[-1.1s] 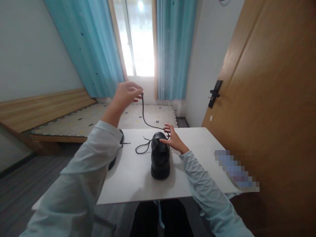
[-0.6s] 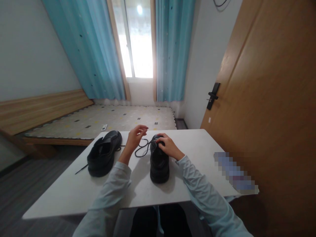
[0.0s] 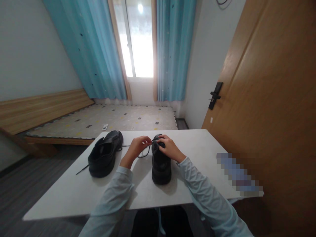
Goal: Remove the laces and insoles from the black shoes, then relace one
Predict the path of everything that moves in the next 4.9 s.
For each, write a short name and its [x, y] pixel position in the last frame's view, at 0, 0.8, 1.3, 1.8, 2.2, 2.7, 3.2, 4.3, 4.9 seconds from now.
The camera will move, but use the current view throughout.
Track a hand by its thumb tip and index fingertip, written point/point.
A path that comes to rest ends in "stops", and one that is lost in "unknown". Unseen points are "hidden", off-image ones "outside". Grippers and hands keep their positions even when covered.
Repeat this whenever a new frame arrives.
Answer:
black shoelace: [149, 145] [150, 145] [151, 144] [152, 144] [150, 143] [151, 141] [164, 138] [171, 140] [168, 144]
left hand: [151, 143]/[151, 144] [153, 145]/[153, 143] [153, 146]/[153, 142] [153, 146]/[153, 147] [145, 142]/[149, 141] [144, 136]/[147, 134] [154, 140]/[153, 140] [162, 148]/[166, 144] [162, 147]/[166, 144]
right hand: [159, 146]/[155, 144] [157, 145]/[155, 145] [157, 146]/[155, 143] [158, 145]/[155, 145] [159, 144]/[158, 145] [166, 136]/[165, 138] [187, 122]/[188, 125] [178, 133]/[177, 133] [169, 143]/[169, 142]

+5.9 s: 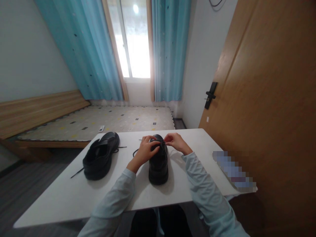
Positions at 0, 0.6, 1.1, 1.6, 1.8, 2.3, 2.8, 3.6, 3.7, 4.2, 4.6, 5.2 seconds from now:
black shoelace: [163, 144] [163, 144] [163, 143] [164, 143] [164, 143] [163, 142] [156, 140] [148, 142] [148, 142] [146, 142] [146, 144] [145, 146]
left hand: [159, 147]/[161, 144] [160, 148]/[161, 144] [160, 146]/[161, 143] [159, 144]/[159, 143] [159, 146]/[160, 142] [160, 145]/[160, 144] [150, 134]/[150, 136] [138, 128]/[139, 132] [138, 129]/[139, 132] [135, 129]/[136, 130] [146, 139]/[148, 139] [147, 145]/[148, 145]
right hand: [165, 144]/[164, 142] [164, 145]/[164, 142] [165, 146]/[164, 141] [165, 140]/[164, 141] [165, 140]/[165, 141] [165, 140]/[165, 141] [165, 139]/[166, 139] [161, 140]/[162, 141] [161, 140]/[162, 141] [164, 140]/[164, 142] [158, 143]/[157, 143] [154, 146]/[153, 146]

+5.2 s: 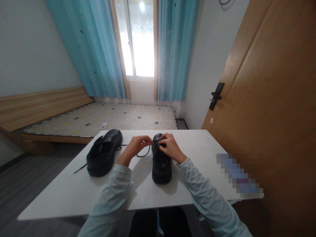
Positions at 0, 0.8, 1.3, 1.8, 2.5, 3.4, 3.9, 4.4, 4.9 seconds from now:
black shoelace: [150, 145] [151, 146] [154, 143] [158, 140] [166, 138] [167, 142] [167, 144] stops
left hand: [152, 144]/[153, 144] [154, 145]/[154, 145] [153, 142]/[152, 142] [154, 143]/[154, 140] [164, 149]/[167, 145] [163, 149]/[165, 145] [164, 149]/[163, 147] stops
right hand: [158, 146]/[157, 145] [158, 145]/[156, 145] [160, 144]/[159, 145] [165, 137]/[167, 138] [170, 131]/[171, 134] [168, 140]/[168, 142] [169, 146]/[167, 143] [166, 148]/[167, 146] [167, 152]/[169, 141]

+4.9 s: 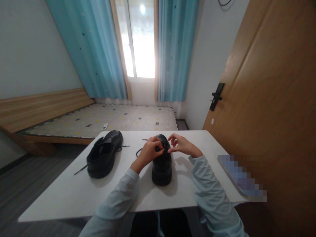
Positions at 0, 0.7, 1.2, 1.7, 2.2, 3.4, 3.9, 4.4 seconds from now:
black shoelace: [165, 147] [161, 147] [158, 148] [148, 147] [149, 147] [160, 137] [162, 135] [162, 133]
left hand: [162, 150]/[162, 150] [158, 152]/[155, 153] [153, 153]/[151, 154] [149, 139]/[148, 143] [145, 146]/[142, 146] [156, 138]/[155, 138] [155, 138]/[159, 138] [155, 137]/[158, 135]
right hand: [167, 153]/[169, 142] [164, 154]/[170, 144] [165, 153]/[171, 146] [164, 152]/[170, 146] [168, 140]/[170, 142] [165, 137]/[164, 137] [169, 135]/[170, 135] [171, 134]/[173, 133]

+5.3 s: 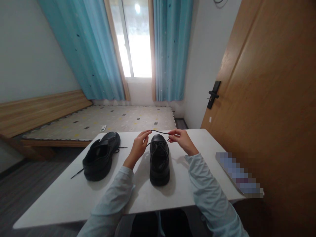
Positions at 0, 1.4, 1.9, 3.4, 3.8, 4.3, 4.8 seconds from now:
black shoelace: [157, 132] [158, 134] [156, 133] [157, 140] [165, 137] [167, 137] [166, 140]
left hand: [148, 136]/[153, 132] [149, 139]/[153, 135] [147, 137]/[151, 133] [149, 138]/[154, 135] [159, 144]/[162, 142] [162, 147]/[162, 148] [161, 145]/[162, 146]

